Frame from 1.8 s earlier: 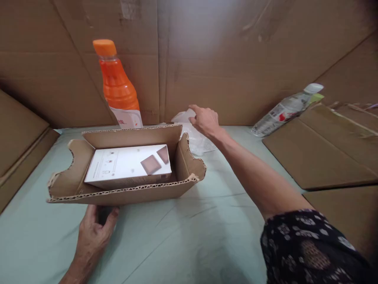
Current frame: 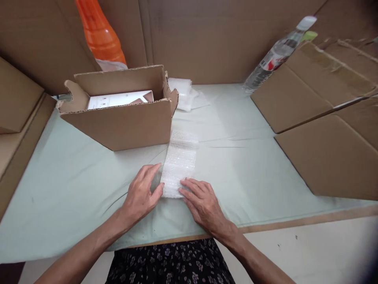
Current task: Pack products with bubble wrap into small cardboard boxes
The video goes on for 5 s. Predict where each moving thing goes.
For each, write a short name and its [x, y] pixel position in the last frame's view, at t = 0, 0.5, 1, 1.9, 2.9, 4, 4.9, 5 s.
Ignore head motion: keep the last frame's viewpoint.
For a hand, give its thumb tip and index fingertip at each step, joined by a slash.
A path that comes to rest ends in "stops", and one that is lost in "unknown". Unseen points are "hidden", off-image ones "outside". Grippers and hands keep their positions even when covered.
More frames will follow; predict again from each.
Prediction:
small cardboard box with white carton: [121, 113] [121, 113] [121, 113] [121, 113] [121, 113] [121, 113] [229, 136] [259, 125]
bubble wrap sheet: [180, 166] [179, 172] [177, 187] [183, 204] [190, 85] [315, 105] stops
left hand: [160, 183]/[162, 166] [163, 184]/[167, 171] [161, 189]/[166, 176] [172, 206]/[165, 171] [93, 119]/[74, 84] [86, 139]/[48, 112] [179, 150]/[180, 135] [200, 138]/[200, 117]
right hand: [186, 196]/[178, 191] [184, 201]/[180, 191] [183, 206]/[179, 193] [172, 204]/[168, 199] [169, 63]/[172, 61] [187, 117]/[186, 103] [248, 161]/[252, 155] [265, 158]/[272, 147]

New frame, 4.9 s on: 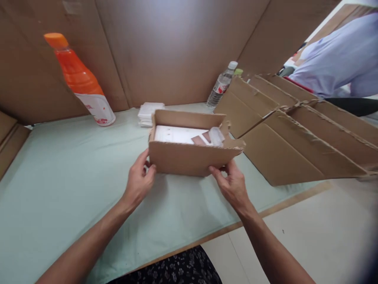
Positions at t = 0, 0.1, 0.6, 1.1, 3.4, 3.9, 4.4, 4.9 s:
small cardboard box with white carton: [189, 148] [209, 137] [226, 116] [234, 110] [219, 108] stops
small cardboard box with snack bags: [6, 126] hidden hidden hidden hidden [85, 143] [98, 136] [95, 138]
bubble wrap sheet: [152, 109] [152, 109] [152, 109] [152, 109] [152, 109] [152, 109] [157, 110] [165, 131]
left hand: [154, 163]/[154, 150] [173, 151]/[171, 133] [208, 145]/[203, 127] [213, 143]/[211, 126] [30, 244]/outside [89, 176]/[83, 171] [95, 173]/[88, 170] [93, 173]/[86, 165]
right hand: [210, 165]/[213, 160] [222, 161]/[227, 152] [223, 149]/[232, 135] [225, 147]/[231, 135] unknown

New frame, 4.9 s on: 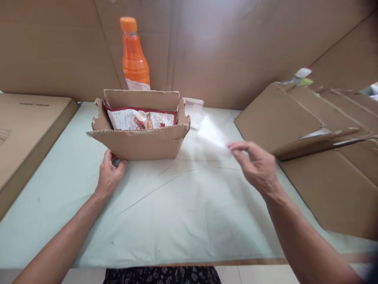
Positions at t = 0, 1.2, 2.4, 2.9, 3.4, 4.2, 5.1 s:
small cardboard box with snack bags: [142, 128] [144, 121] stops
bubble wrap sheet: [211, 136] [194, 189] [164, 203] [164, 203] [164, 203] [165, 200] [161, 195]
left hand: [126, 160]/[120, 150] [149, 192]/[153, 179] [127, 216]/[140, 205] [130, 150]/[123, 138] [129, 161]/[116, 140] [139, 243]/[160, 233] [149, 216]/[155, 216]
right hand: [234, 149]/[229, 149] [202, 177]/[199, 177] [176, 165]/[170, 159] [175, 144]/[177, 133] [176, 147]/[179, 130] [185, 228]/[172, 226] [171, 207]/[163, 192]

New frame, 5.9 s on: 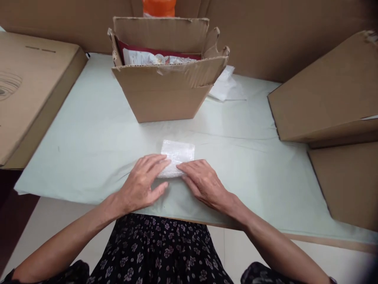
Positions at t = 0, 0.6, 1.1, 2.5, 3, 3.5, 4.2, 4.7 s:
small cardboard box with snack bags: [167, 75] [167, 75] [167, 75] [167, 75] [188, 84] [169, 128] outside outside
bubble wrap sheet: [177, 159] [175, 167] [175, 166] [158, 58] [158, 58] [158, 58] hidden hidden
left hand: [163, 176]/[169, 161] [165, 163]/[167, 147] [168, 164]/[176, 140] [118, 86]/[93, 44] [159, 114]/[151, 94] unknown
right hand: [183, 175]/[174, 169] [183, 169]/[182, 165] [185, 168]/[182, 165] [221, 16]/[211, 21] [210, 111]/[213, 103] [213, 165]/[219, 150] [320, 243]/[343, 240] [314, 230]/[348, 222]

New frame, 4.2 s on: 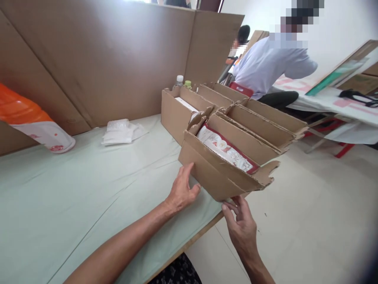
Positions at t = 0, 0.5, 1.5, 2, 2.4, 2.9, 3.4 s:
small cardboard box with snack bags: [223, 159] [219, 147] stops
bubble wrap sheet: hidden hidden hidden hidden hidden [155, 163] [91, 125]
left hand: [198, 185]/[194, 163] [197, 190]/[196, 165] [177, 237]/[186, 221] [172, 232]/[178, 222] [173, 235]/[180, 226] [163, 177]/[158, 157] [111, 138]/[103, 123]
right hand: [223, 202]/[231, 188] [217, 195]/[224, 176] [211, 128]/[215, 132] unknown

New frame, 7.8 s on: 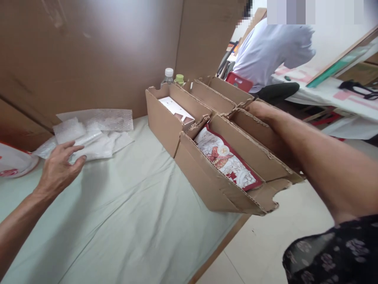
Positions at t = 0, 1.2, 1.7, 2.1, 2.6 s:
left hand: [86, 154]/[87, 146] [88, 139]/[77, 129] [87, 142]/[75, 131] [60, 138]/[61, 130] [54, 176]/[36, 157]

